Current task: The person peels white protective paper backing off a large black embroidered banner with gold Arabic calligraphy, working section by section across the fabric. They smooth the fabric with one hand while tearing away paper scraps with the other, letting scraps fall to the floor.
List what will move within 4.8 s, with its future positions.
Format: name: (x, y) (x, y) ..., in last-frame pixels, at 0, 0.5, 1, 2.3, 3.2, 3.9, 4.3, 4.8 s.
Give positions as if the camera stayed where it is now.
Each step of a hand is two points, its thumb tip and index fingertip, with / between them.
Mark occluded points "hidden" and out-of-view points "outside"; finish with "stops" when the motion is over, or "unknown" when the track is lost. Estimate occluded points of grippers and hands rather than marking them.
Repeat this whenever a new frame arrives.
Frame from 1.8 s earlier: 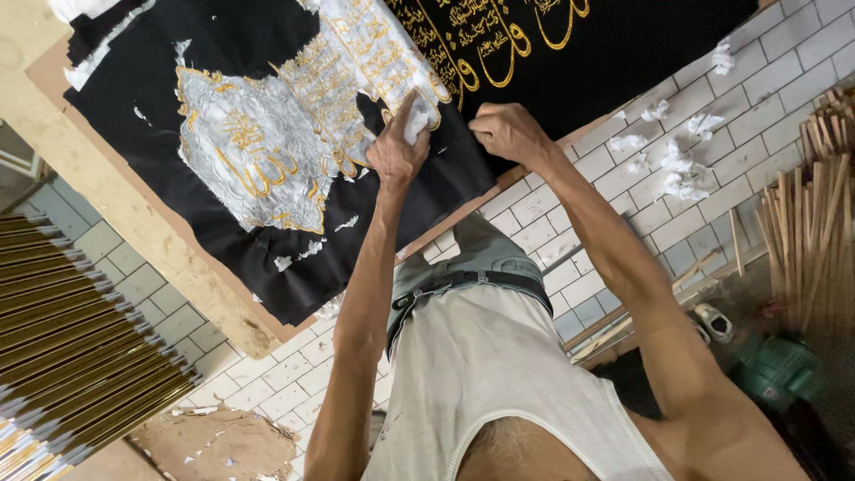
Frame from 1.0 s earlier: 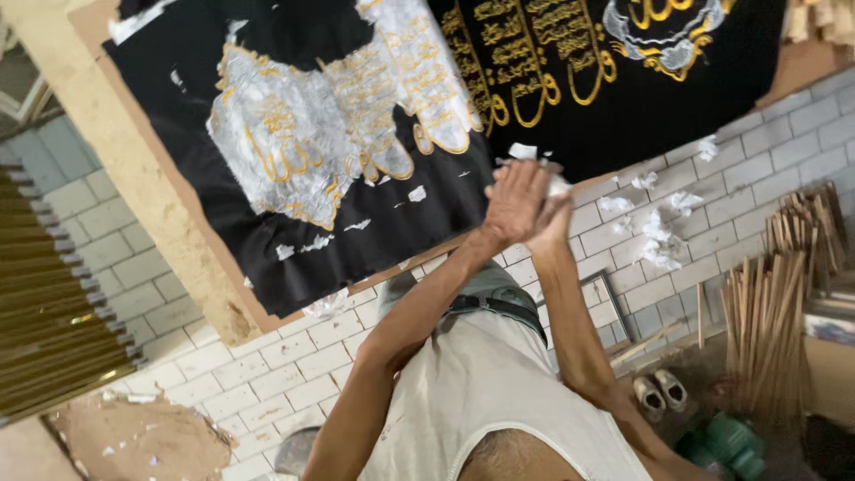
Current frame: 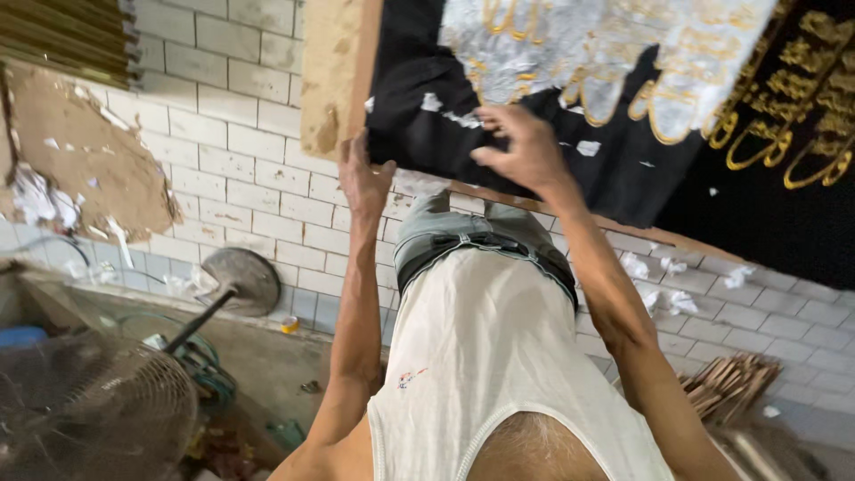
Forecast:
black banner with gold calligraphy: (561, 73) (548, 75) (561, 68) outside (798, 117) hidden hidden hidden
pedestal fan with wire cage: (94, 408) (94, 408) (94, 408) (94, 408) (94, 408) (94, 408) outside (80, 441)
large torn piece of white backing paper: hidden hidden hidden (458, 80) (406, 97) (417, 83) (434, 62) (431, 81)
left hand: (391, 166)/(366, 133) (391, 164)/(380, 142) (388, 161)/(375, 131) (433, 82)/(401, 57) (431, 139)/(398, 100) (161, 390)/(110, 424) (145, 436)/(128, 423) outside/(169, 471)
right hand: (478, 155)/(481, 110) (422, 169)/(417, 145) (424, 152)/(416, 142) outside (835, 194)/outside (423, 111)/(436, 82) (459, 80)/(450, 65) (453, 92)/(447, 83)

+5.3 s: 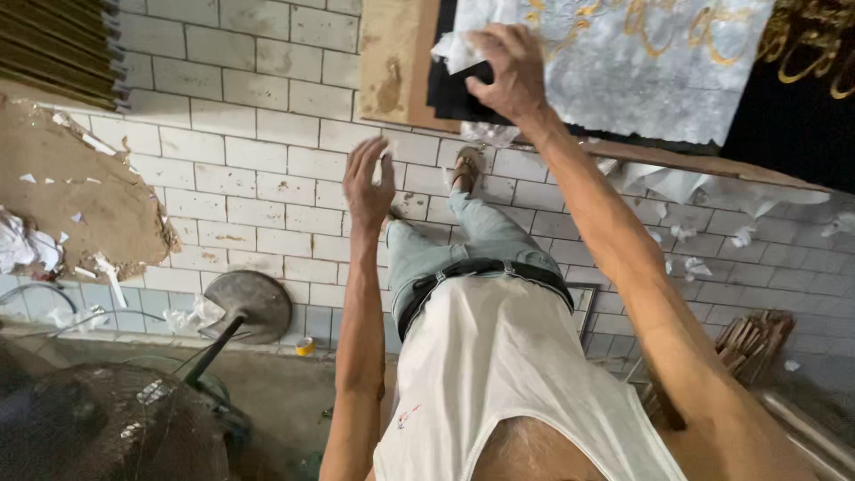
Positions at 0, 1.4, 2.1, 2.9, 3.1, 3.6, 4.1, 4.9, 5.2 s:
large torn piece of white backing paper: (458, 51) outside outside outside outside outside outside outside outside
left hand: (385, 164)/(382, 149) (521, 51)/(455, 7) (539, 33)/outside outside outside outside outside outside outside
right hand: (471, 76)/(471, 38) outside outside outside outside outside outside outside outside

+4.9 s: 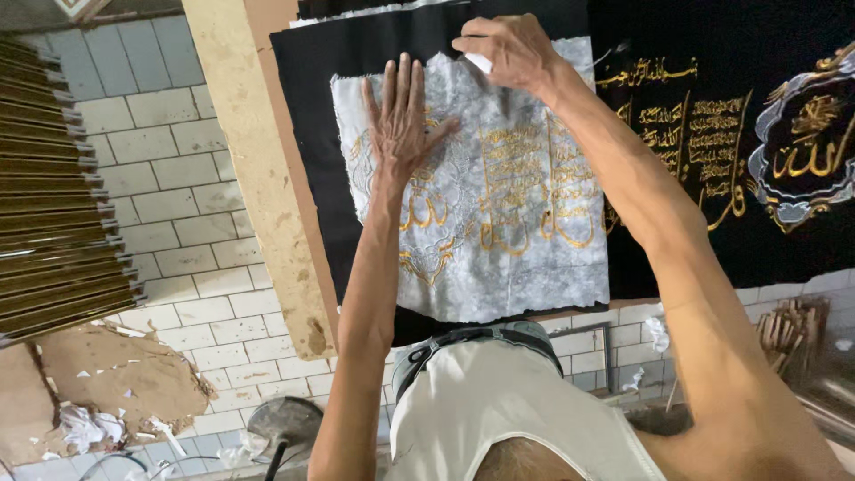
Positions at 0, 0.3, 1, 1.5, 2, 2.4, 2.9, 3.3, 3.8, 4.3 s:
large torn piece of white backing paper: (478, 61) (484, 62) (487, 59) (566, 40) (500, 54) (589, 27) (529, 48) (611, 51) (538, 49) (525, 59)
left hand: (465, 119)/(417, 57) (465, 117)/(415, 58) (486, 103)/(452, 46) (485, 103)/(449, 46) (485, 107)/(449, 52) (485, 104)/(445, 45) (484, 102)/(444, 44) (487, 103)/(445, 46) (485, 105)/(444, 47) (469, 107)/(396, 51)
right hand: (472, 48)/(451, 40) (475, 45)/(487, 53) (465, 59)/(458, 49) (554, 34)/(549, 30) (491, 54)/(487, 58) (586, 18)/(595, 12) (508, 47)/(506, 44) (569, 23)/(578, 19) (521, 42)/(526, 47) (495, 44)/(491, 42)

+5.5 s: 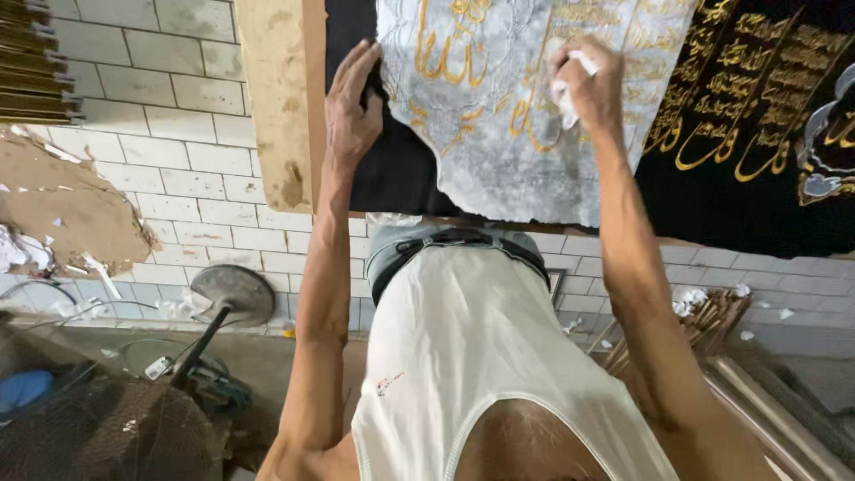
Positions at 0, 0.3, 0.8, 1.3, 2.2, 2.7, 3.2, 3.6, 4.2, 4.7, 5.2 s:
large torn piece of white backing paper: (569, 87) (450, 146) (447, 105) (484, 168) (534, 136) (570, 151) (526, 157) (569, 167) (547, 172) (578, 167) (581, 194)
left hand: (376, 97)/(377, 48) (416, 124)/(377, 76) (403, 115)/(385, 75) (464, 150)/(432, 85) (463, 143)/(446, 79) (482, 140)/(489, 81) (523, 132)/(534, 76) (523, 123)/(537, 74) (547, 142)/(565, 95) (541, 139)/(564, 101) (543, 178)/(576, 128)
right hand: (563, 63)/(553, 63) (425, 158)/(446, 119) (429, 83)/(439, 82) (480, 147)/(490, 126) (521, 125)/(552, 86) (587, 112)/(603, 103) (507, 159)/(536, 136) (578, 132)/(592, 137) (533, 163)/(561, 146) (599, 134)/(610, 139) (590, 174)/(619, 178)

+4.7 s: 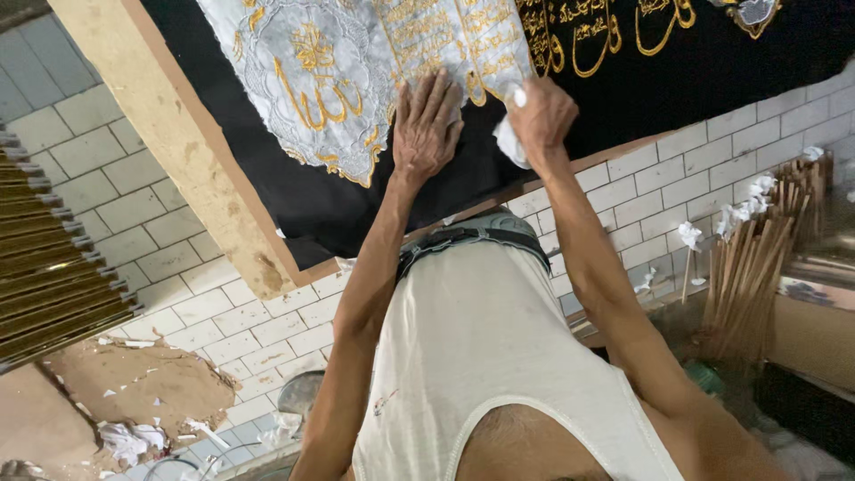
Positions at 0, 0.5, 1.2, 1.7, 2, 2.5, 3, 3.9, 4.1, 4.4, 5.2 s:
large torn piece of white backing paper: (513, 127) (526, 148) (527, 162) (552, 155) (511, 168) (572, 111) (593, 163) (588, 173) (526, 134) (405, 105) (203, 26)
left hand: (460, 122)/(456, 80) (485, 154)/(483, 96) (497, 165)/(515, 114) (501, 161)/(512, 109) (503, 143)/(511, 101) (509, 149)/(507, 96) (509, 148)/(505, 96) (526, 167)/(515, 99) (538, 177)/(546, 134) (406, 93)/(396, 83) outside
right hand: (513, 89)/(523, 87) (522, 126)/(551, 115) (521, 129)/(549, 116) (593, 135)/(599, 133) (519, 173)/(537, 141) (565, 125)/(582, 109) (584, 160)/(583, 132) (604, 141)/(600, 133) (530, 112)/(513, 99) (423, 98)/(392, 107) (229, 23)/outside

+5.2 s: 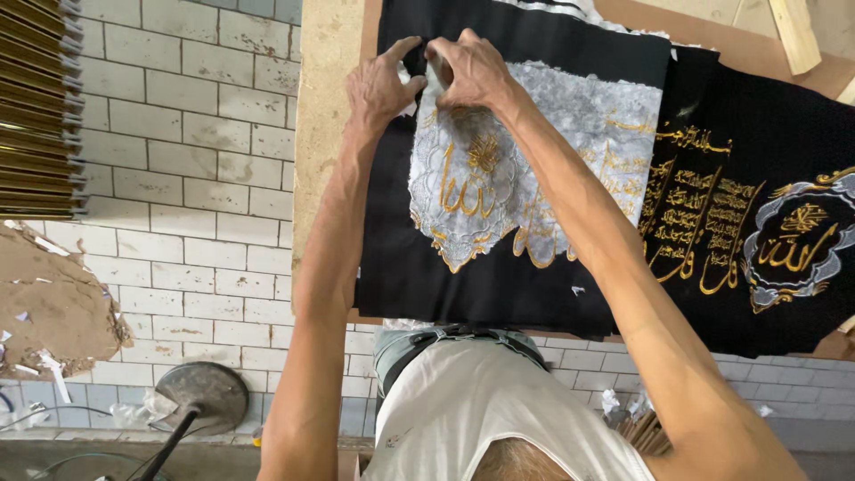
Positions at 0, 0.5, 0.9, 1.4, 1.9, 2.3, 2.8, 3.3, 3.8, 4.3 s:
large torn piece of white backing paper: (406, 91) (408, 90) (411, 84) (414, 87) (397, 94) (402, 98) (389, 107) (407, 175) (400, 175) (502, 47)
small torn strip of white backing paper: (436, 77) (441, 75) (442, 74) (446, 97) (440, 111) (448, 99) (592, 81) (515, 68) (561, 82) (540, 80)
left hand: (433, 77)/(424, 21) (415, 78)/(423, 23) (437, 79)/(421, 21) (428, 61)/(419, 17) (414, 82)/(399, 63) (416, 84)/(402, 68) (400, 113)/(404, 88) (412, 172)/(413, 147) (409, 172)/(408, 142) (502, 54)/outside
right hand: (428, 102)/(421, 50) (434, 105)/(442, 90) (436, 108)/(437, 77) (432, 120)/(441, 98) (414, 108)/(434, 100) (430, 75)/(442, 78) (580, 61)/(586, 67) (493, 78)/(508, 64) (549, 78)/(564, 74) (533, 75)/(547, 56)

